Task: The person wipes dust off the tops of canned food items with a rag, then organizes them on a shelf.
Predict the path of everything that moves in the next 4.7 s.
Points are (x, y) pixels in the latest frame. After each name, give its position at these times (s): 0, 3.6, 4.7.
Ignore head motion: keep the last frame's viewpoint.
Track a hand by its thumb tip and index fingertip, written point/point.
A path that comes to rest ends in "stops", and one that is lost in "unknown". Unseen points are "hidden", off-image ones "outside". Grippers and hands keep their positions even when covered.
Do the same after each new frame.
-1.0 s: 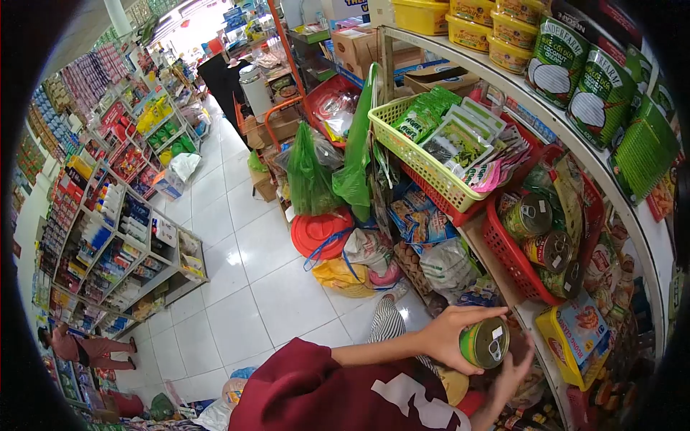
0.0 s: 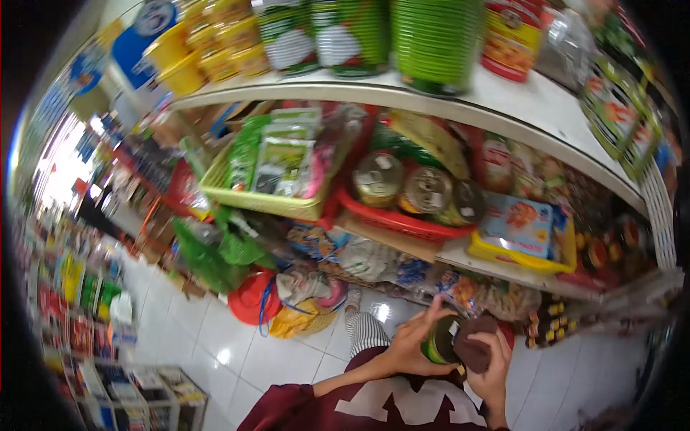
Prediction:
green can of peas: (443, 340) (503, 212) (503, 212)
brown rag: (477, 342) hidden (427, 341)

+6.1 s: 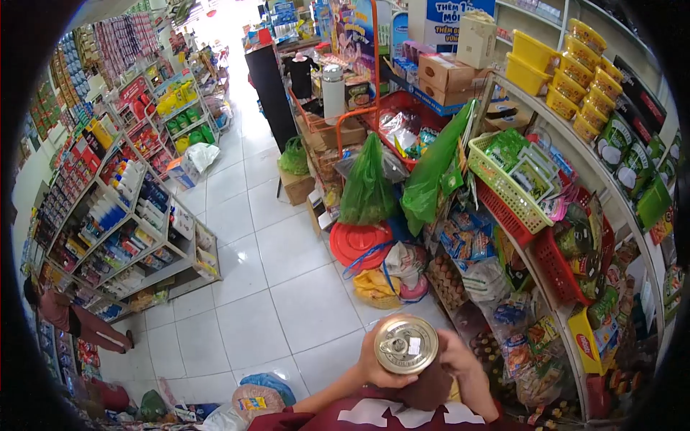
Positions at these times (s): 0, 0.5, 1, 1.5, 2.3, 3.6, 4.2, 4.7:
brown rag: (428, 386) (372, 409) (362, 407) (365, 344) (400, 371) (411, 351) (426, 388) (414, 419)
yellow and red baked beans can: (405, 346) (352, 372) (316, 384) (371, 390) (366, 365) (394, 390) (388, 379) (392, 414)
left hand: (413, 375)/(404, 317) (373, 396)/(337, 345) (339, 402)/(298, 363) (372, 384)/(367, 365) (359, 363)/(361, 344) (392, 421)/(382, 357) (396, 405)/(362, 366) outside/(363, 393)
right hand: (431, 358)/(420, 329) (383, 388)/(379, 340) (366, 389)/(357, 380) (384, 370)/(380, 337) (396, 362)/(390, 350) (405, 401)/(409, 371) (417, 382)/(436, 365) (416, 408)/(423, 386)

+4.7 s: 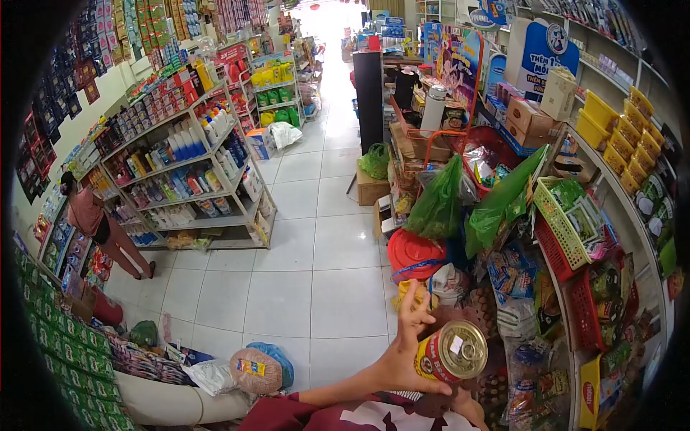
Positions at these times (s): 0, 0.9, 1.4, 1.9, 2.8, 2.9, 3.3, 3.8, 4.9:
brown rag: (440, 397) (447, 332) (471, 371) (519, 371) (588, 401) (582, 400) (601, 385) (603, 394) (531, 398)
yellow and red baked beans can: (450, 353) (449, 367) (442, 358) (508, 343) (603, 379) (607, 376) (618, 386) (616, 378) (616, 378)
left hand: (447, 389)/(437, 320) (442, 403)/(450, 302) (427, 393)/(465, 317) (516, 366)/(515, 339) (604, 384)/(613, 375) (609, 378)/(620, 369) (613, 358)/(627, 351) (603, 362)/(610, 359) unknown
right hand: (447, 383)/(459, 365) (440, 403)/(445, 381) (456, 388)/(461, 368) (509, 378)/(528, 360) (585, 380)/(596, 389) (583, 379)/(589, 391) (613, 381)/(616, 394) (613, 390)/(609, 394) (534, 390)/(536, 394)

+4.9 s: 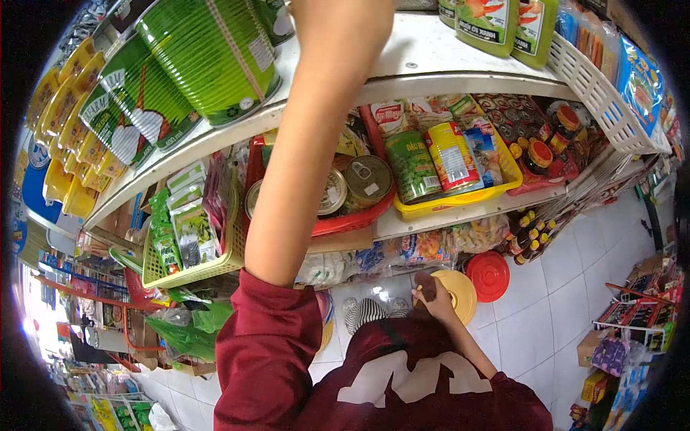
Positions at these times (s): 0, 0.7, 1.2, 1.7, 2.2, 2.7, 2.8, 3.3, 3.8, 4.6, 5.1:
brown rag: (425, 293) (453, 260) (418, 265) (474, 260) (457, 250) (497, 295) (497, 291) (486, 290) (480, 309) (481, 309) (532, 301)
yellow and red baked beans can: hidden (421, 284) (446, 317) (412, 268) (419, 297) (435, 275) (464, 273) (415, 273) (451, 299) (452, 299) (502, 286)
left hand: outside (468, 285)/(445, 233) (456, 331)/(447, 285) (425, 266)/(407, 247) (420, 274)/(427, 266) (449, 276)/(444, 253) (474, 280)/(471, 249) (408, 274)/(428, 256) (446, 288)/(451, 263) (456, 257)/(465, 245) (531, 328)/(522, 256)
right hand: (415, 292)/(422, 280) (467, 256)/(450, 249) (448, 283)/(437, 289) (446, 308)/(458, 274) (461, 262)/(462, 250) (511, 273)/(513, 282) (511, 275)/(506, 279) (472, 313)/(474, 292) (481, 311)/(470, 285) (473, 314)/(465, 291) (518, 316)/(537, 271)

